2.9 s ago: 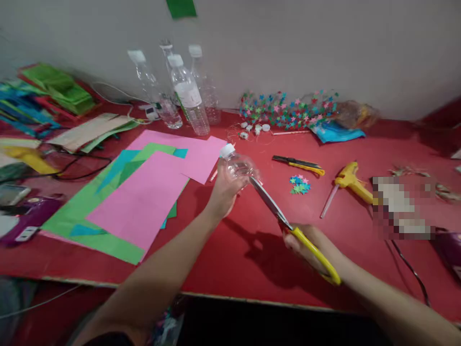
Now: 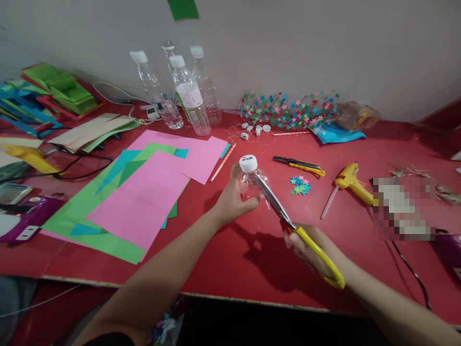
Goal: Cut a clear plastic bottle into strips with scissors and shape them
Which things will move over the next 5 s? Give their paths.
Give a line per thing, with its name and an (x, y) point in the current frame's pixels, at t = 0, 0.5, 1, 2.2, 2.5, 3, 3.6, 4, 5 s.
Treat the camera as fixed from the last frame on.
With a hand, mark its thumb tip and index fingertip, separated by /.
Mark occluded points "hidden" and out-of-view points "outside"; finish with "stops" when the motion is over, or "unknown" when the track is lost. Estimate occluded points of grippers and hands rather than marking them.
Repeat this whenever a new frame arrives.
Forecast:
clear plastic bottle top with white cap: (251, 180) (251, 179) (238, 164) (234, 166) (236, 166) (236, 167) (240, 169) stops
left hand: (262, 199)/(254, 170) (260, 197)/(254, 170) (248, 179)/(237, 158) (236, 169)/(233, 158) (239, 169)/(236, 159) (238, 167)/(236, 159) (244, 170)/(242, 162) (245, 172)/(241, 161) (251, 174)/(242, 161)
right hand: (286, 234)/(296, 250) (283, 234)/(301, 250) (291, 226)/(291, 243) (279, 238)/(294, 243) (282, 236)/(296, 244) (284, 237)/(296, 247) (283, 235)/(296, 247) (284, 235)/(295, 247) (280, 236)/(295, 248)

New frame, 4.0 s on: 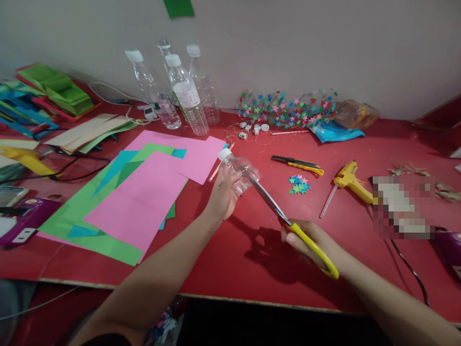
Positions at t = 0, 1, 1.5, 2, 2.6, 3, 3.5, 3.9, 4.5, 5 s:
clear plastic bottle top with white cap: (238, 169) (239, 168) (243, 171) (242, 171) (245, 173) (248, 178) (247, 177) (245, 173) (241, 169) (248, 175)
yellow-handled scissors: (290, 225) (290, 228) (290, 226) (292, 228) (293, 227) (294, 226) (294, 225) (290, 222) (290, 213) (292, 202)
left hand: (243, 172)/(239, 161) (249, 174)/(240, 161) (255, 182)/(246, 162) (254, 181)/(244, 162) (258, 186)/(248, 165) (261, 192)/(252, 170) (258, 191)/(251, 169) (254, 184)/(246, 166) (244, 170)/(239, 161) (249, 175)/(248, 168)
right hand: (283, 234)/(294, 246) (278, 236)/(294, 248) (282, 232)/(290, 247) (281, 234)/(295, 247) (281, 233)/(296, 247) (284, 230)/(296, 247) (279, 232)/(298, 246) (280, 226)/(286, 243) (279, 222)/(294, 228) (282, 209)/(296, 214)

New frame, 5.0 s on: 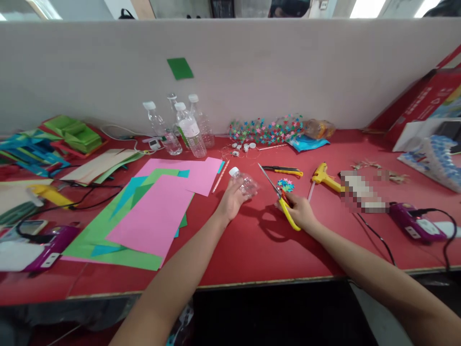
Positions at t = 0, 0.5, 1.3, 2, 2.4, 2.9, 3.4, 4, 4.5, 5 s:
clear plastic bottle top with white cap: (243, 182) (254, 181) (250, 184) (248, 183) (236, 177) stops
yellow-handled scissors: (280, 198) (290, 190) (282, 199) (284, 200) (285, 205) (284, 207) stops
left hand: (244, 181)/(243, 177) (257, 178)/(254, 174) (250, 187)/(249, 177) (250, 181)/(249, 177) (238, 172)/(238, 172) (244, 174)/(239, 171) stops
right hand: (273, 205)/(285, 208) (282, 191)/(288, 201) (278, 205)/(290, 208) (277, 206)/(290, 210) (280, 215)/(292, 218) (279, 218)/(288, 222) (280, 213)/(286, 223) stops

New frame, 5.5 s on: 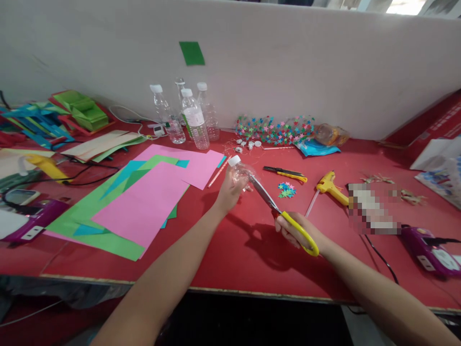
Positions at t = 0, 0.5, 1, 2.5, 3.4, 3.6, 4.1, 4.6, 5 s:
left hand: (251, 175)/(244, 167) (251, 176)/(245, 169) (251, 176)/(245, 171) (255, 187)/(250, 172) (252, 186)/(248, 169) (252, 185)/(248, 169) (238, 168)/(233, 164) (249, 178)/(247, 172) (239, 178)/(237, 168)
right hand: (275, 215)/(279, 231) (274, 215)/(277, 231) (271, 216)/(279, 231) (275, 213)/(281, 229) (270, 217)/(285, 229) (272, 215)/(284, 230) (271, 217)/(279, 229) (271, 212)/(286, 218) (270, 217)/(289, 223)

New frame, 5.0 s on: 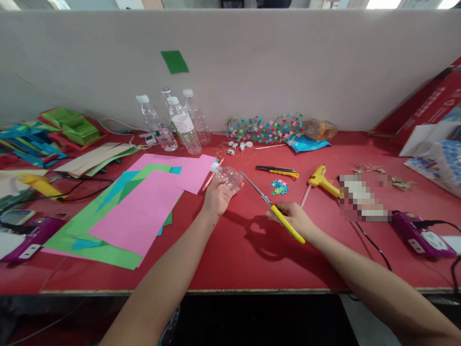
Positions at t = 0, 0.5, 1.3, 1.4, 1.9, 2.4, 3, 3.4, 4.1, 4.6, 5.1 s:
left hand: (229, 179)/(227, 170) (228, 171)/(227, 168) (235, 175)/(231, 171) (235, 175)/(231, 171) (235, 174)/(231, 170) (235, 175)/(230, 169) (234, 175)/(228, 167) (235, 175)/(229, 168) (239, 178)/(233, 169) (237, 177)/(232, 169) (242, 180)/(236, 170)
right hand: (262, 215)/(282, 219) (263, 222)/(277, 227) (263, 221)/(274, 229) stops

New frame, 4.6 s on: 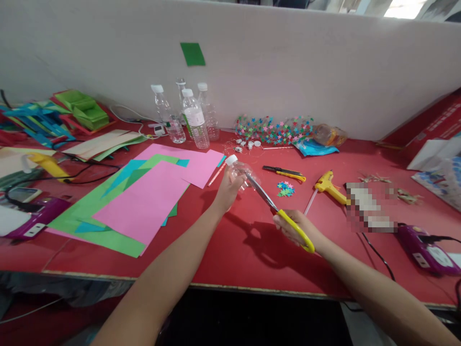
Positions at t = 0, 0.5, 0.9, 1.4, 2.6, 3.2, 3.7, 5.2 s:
left hand: (246, 175)/(242, 166) (252, 178)/(245, 167) (250, 177)/(244, 168) (252, 180)/(245, 168) (251, 184)/(246, 169) (250, 181)/(244, 171) (248, 180)/(246, 168) (249, 175)/(245, 168)

